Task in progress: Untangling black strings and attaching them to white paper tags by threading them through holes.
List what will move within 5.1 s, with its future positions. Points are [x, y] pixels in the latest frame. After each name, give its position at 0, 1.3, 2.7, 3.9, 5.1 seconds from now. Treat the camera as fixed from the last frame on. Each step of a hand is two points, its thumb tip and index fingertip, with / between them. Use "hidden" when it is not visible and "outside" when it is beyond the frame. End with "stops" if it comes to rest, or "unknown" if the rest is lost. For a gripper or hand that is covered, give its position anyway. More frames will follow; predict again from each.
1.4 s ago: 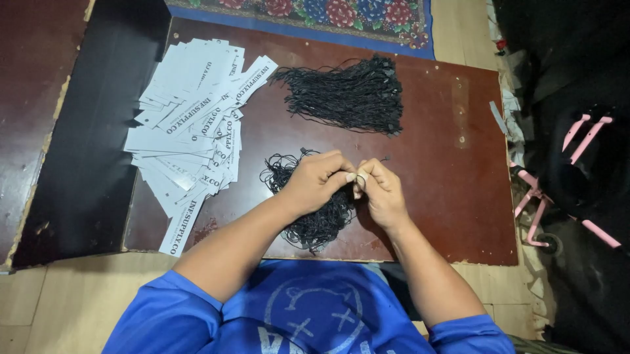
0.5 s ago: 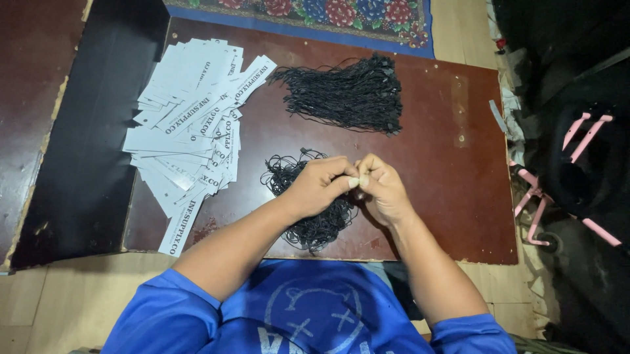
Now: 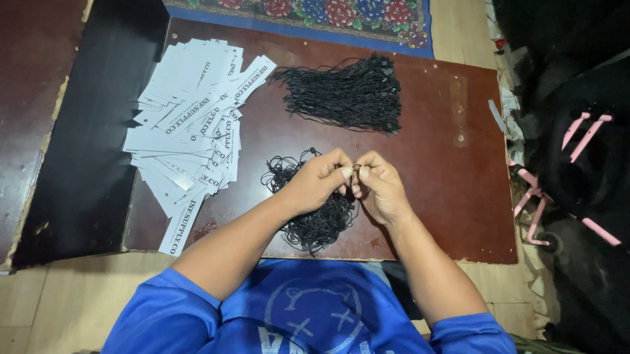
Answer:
left hand: [354, 171]/[356, 176] [349, 174]/[345, 174] [348, 167]/[351, 165] [346, 172]/[347, 176] [342, 171]/[344, 175]

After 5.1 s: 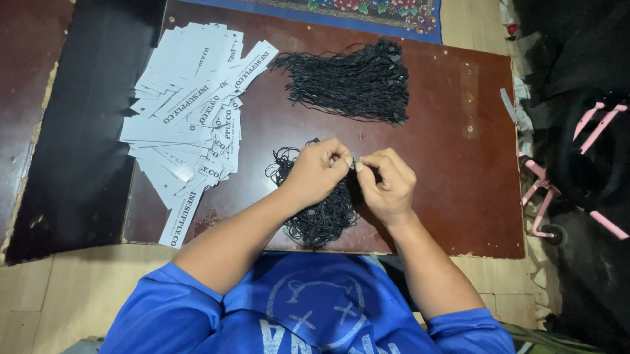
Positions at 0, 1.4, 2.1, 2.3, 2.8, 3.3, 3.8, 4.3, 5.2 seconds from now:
black tag string: [355, 162] [359, 165] [357, 165] [358, 162] [348, 148] [349, 156] [359, 158] stops
left hand: [346, 164]/[347, 167] [347, 155]/[348, 160] [350, 162]/[352, 168] [348, 158]/[351, 159] [325, 133]/[327, 134] [331, 141]/[334, 142] [351, 164]/[355, 152] [347, 157]/[357, 150] [349, 161]/[353, 157]
right hand: [359, 161]/[360, 161] [370, 160]/[374, 158] [360, 161]/[361, 169] [370, 157]/[369, 159] [369, 151]/[368, 146] [365, 150]/[363, 157] [365, 161]/[373, 154] [365, 164]/[368, 157] [358, 165]/[363, 162]

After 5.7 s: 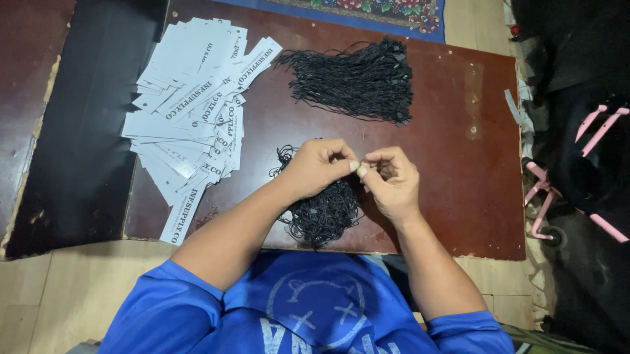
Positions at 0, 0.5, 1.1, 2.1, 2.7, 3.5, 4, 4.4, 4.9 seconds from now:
right hand: [359, 167]/[366, 159] [375, 158]/[377, 152] [361, 161]/[362, 159] [363, 163]/[364, 168] [360, 165]/[362, 169] [363, 164]/[362, 169] [369, 159]/[370, 155] [360, 162]/[359, 165] [361, 160]/[359, 163]

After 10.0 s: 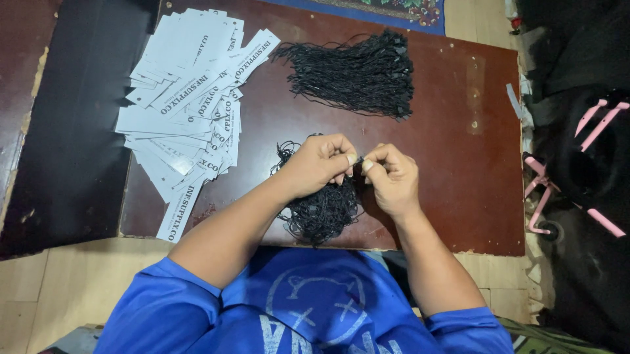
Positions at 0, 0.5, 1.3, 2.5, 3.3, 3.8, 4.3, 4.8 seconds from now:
black tag string: [359, 160] [361, 160] [354, 156] [366, 160] [374, 150] [367, 125] [334, 117] [324, 124]
left hand: [352, 159]/[355, 162] [354, 159]/[356, 160] [331, 132]/[336, 137] [364, 161]/[355, 159] [366, 178]/[375, 155] [317, 119]/[322, 117] [273, 91]/[276, 79] [265, 99]/[270, 85]
right hand: [366, 160]/[366, 168] [365, 158]/[365, 164] [366, 160]/[369, 169] [351, 170]/[348, 172] [388, 147]/[381, 148] [429, 129]/[422, 123] [393, 144]/[395, 135] [387, 141]/[387, 133]

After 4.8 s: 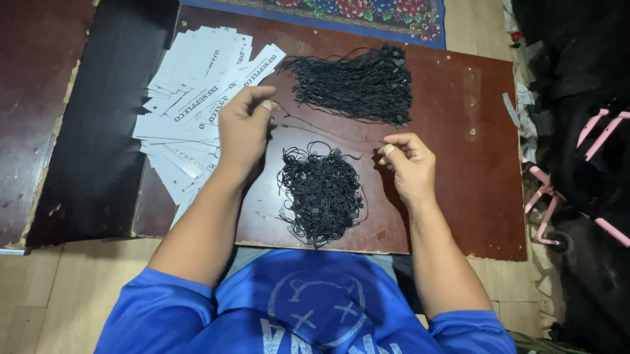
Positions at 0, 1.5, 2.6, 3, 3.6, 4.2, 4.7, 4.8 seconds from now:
black tag string: hidden hidden [359, 184] [363, 151] [368, 132] [370, 135] [376, 141] [376, 149]
left hand: [271, 107]/[276, 95] [298, 131]/[305, 130] [355, 212]/[360, 161] [355, 168]/[357, 152] [335, 146]/[343, 147] [339, 150]/[338, 155] [333, 160]/[345, 160] [329, 160]/[340, 154]
right hand: [387, 147]/[387, 140] [356, 152]/[350, 147] [362, 187]/[359, 189] [381, 141]/[369, 134] [406, 132]/[402, 127] [414, 130]/[413, 125] [430, 129]/[429, 123] [430, 128]/[430, 123]

